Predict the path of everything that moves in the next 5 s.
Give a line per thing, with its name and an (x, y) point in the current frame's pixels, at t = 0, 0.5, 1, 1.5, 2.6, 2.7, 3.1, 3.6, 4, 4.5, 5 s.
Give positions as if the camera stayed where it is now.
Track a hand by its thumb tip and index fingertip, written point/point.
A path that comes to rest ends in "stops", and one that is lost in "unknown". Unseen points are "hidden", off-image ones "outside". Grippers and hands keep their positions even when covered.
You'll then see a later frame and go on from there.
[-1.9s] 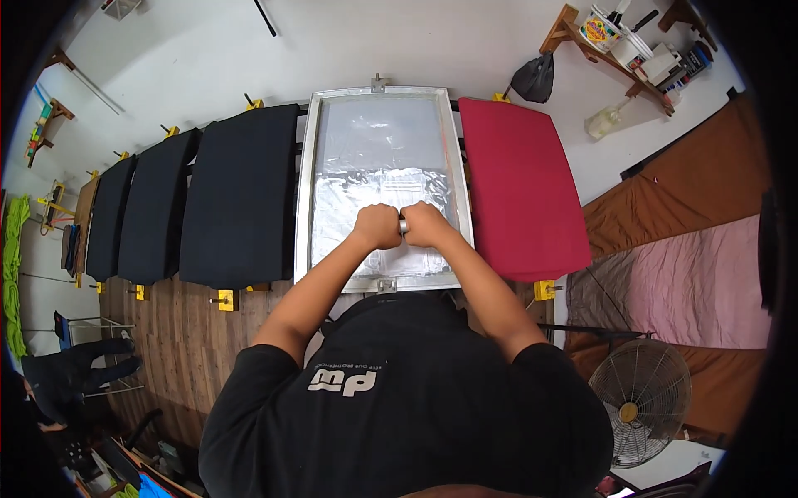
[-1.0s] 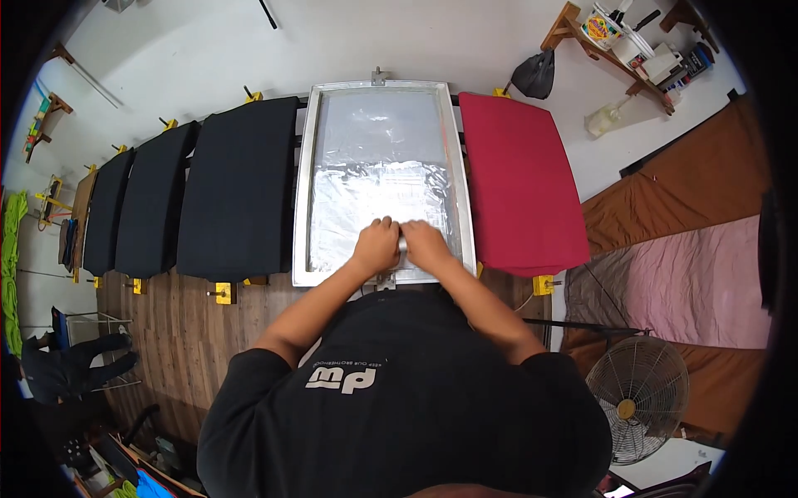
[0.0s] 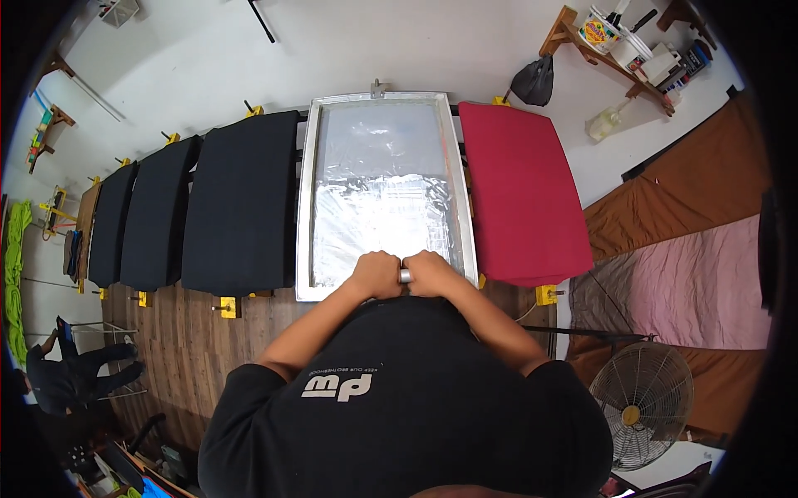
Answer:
metal-handled squeegee: (405, 275) (407, 275) (406, 234) (409, 267) (406, 240) (406, 255) (407, 257) (409, 273) (407, 237) (407, 264) (406, 278)
left hand: (401, 283)/(390, 276) (400, 276)/(396, 267) (398, 241)/(392, 236) (397, 277)/(393, 272) (393, 247)/(392, 242) (394, 261)/(393, 256) (394, 266)/(392, 262) (396, 280)/(394, 275) (393, 244)/(391, 239) (394, 273)/(391, 269) (395, 280)/(393, 272)
right hand: (414, 283)/(414, 274) (414, 274)/(413, 265) (414, 241)/(413, 235) (417, 277)/(416, 268) (416, 248)/(413, 240) (416, 262)/(414, 254) (418, 265)/(415, 258) (419, 279)/(416, 271) (415, 244)/(413, 237) (417, 271)/(414, 264) (414, 279)/(412, 269)

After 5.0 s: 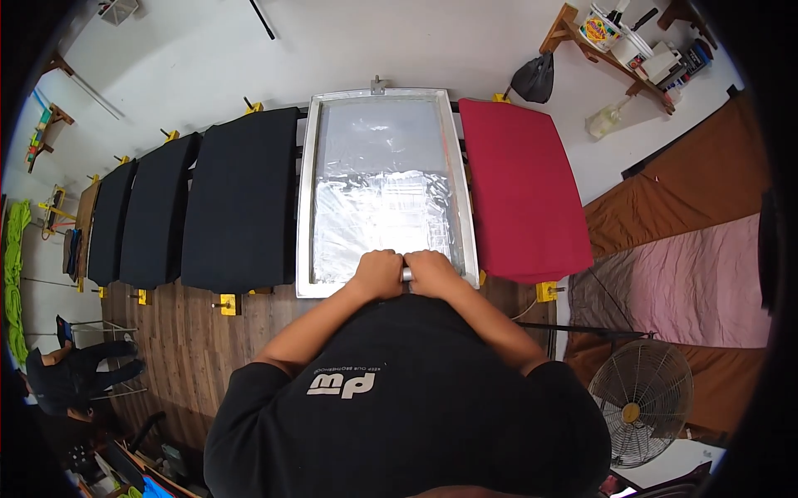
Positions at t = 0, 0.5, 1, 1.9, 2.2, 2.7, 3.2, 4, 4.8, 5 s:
metal-handled squeegee: (407, 274) (404, 239) (407, 244) (407, 228) (407, 247) (406, 295) (408, 287) stops
left hand: (395, 276)/(393, 268) (392, 245)/(392, 241) (395, 255)/(390, 252) (392, 235)/(390, 232) (394, 255)/(390, 252) (400, 302)/(397, 279) (331, 261)/(314, 251) (291, 269)/(288, 290) stops
right hand: (414, 276)/(412, 265) (413, 246)/(411, 237) (417, 254)/(413, 247) (415, 235)/(414, 229) (417, 257)/(417, 250) (414, 295)/(412, 281) (443, 282)/(453, 261) (488, 262)/(486, 277) stops

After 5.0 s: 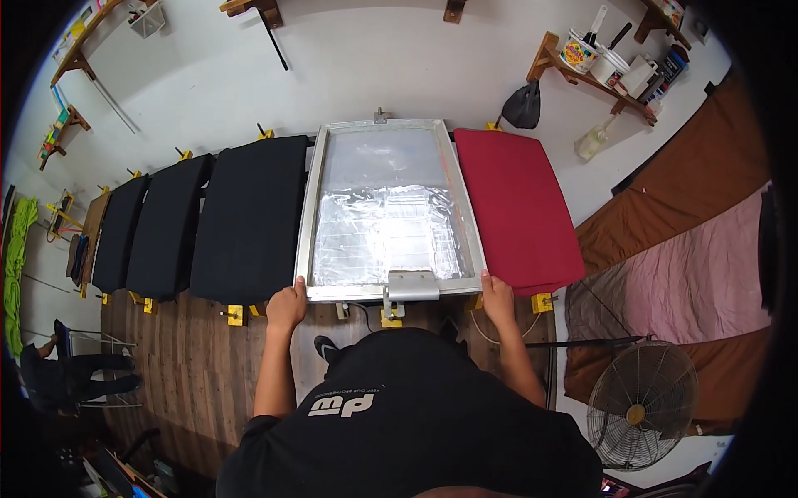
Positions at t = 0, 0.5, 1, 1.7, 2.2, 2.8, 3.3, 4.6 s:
aluminium screen printing frame: (388, 203) (386, 203) (387, 203) (385, 206) (385, 206) (386, 206) (385, 206) (376, 186)
left hand: (300, 278)/(294, 300) (302, 278)/(297, 301) (302, 280)/(298, 302) (308, 285)/(303, 306) (308, 286)/(303, 307) (308, 286)/(301, 307) (310, 288)/(303, 308) (39, 360)/(40, 312)
right hand: (485, 272)/(485, 288) (486, 272)/(486, 289) (486, 272)/(487, 289) (478, 280)/(479, 297) (477, 281)/(478, 297) (475, 281)/(476, 296) (474, 283)/(474, 297) (743, 310)/(739, 215)

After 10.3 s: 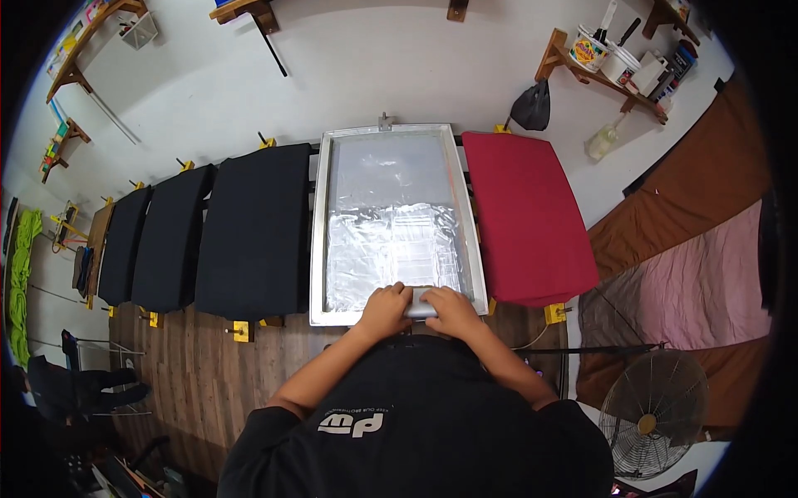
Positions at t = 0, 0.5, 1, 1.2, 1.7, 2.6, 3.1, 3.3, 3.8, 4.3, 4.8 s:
metal-handled squeegee: (419, 303) (415, 287) (413, 292) (416, 293) (415, 295) (415, 273) (416, 276) (416, 297) (413, 263) (417, 288) (418, 304)
left hand: (410, 320)/(408, 301) (407, 291)/(403, 281) (409, 293)/(405, 283) (411, 301)/(404, 292) (410, 302)/(403, 296) (413, 279)/(407, 272) (412, 285)/(407, 279) (415, 301)/(407, 293) (411, 268)/(404, 263) (408, 297)/(402, 293) (413, 305)/(406, 298)
right hand: (430, 319)/(426, 301) (423, 292)/(425, 284) (417, 293)/(416, 281) (423, 300)/(423, 291) (424, 302)/(423, 295) (423, 282)/(421, 275) (425, 286)/(423, 278) (422, 299)/(422, 292) (421, 270)/(419, 263) (428, 297)/(426, 290) (425, 307)/(424, 298)

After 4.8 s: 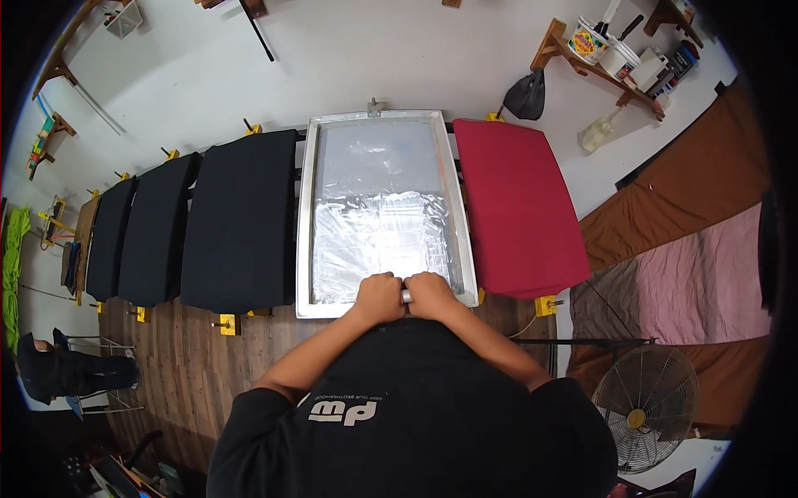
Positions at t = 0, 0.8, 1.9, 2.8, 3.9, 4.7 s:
metal-handled squeegee: (407, 296) (404, 289) (403, 264) (407, 290) (404, 278) (404, 293)
left hand: (402, 297)/(395, 289) (397, 293)/(394, 287) (396, 270)/(390, 265) (398, 296)/(391, 292) (394, 279)/(394, 272) (398, 299)/(392, 293)
right hand: (414, 298)/(413, 289) (413, 294)/(412, 287) (411, 271)/(411, 263) (415, 296)/(415, 288) (412, 279)/(409, 271) (413, 301)/(416, 294)

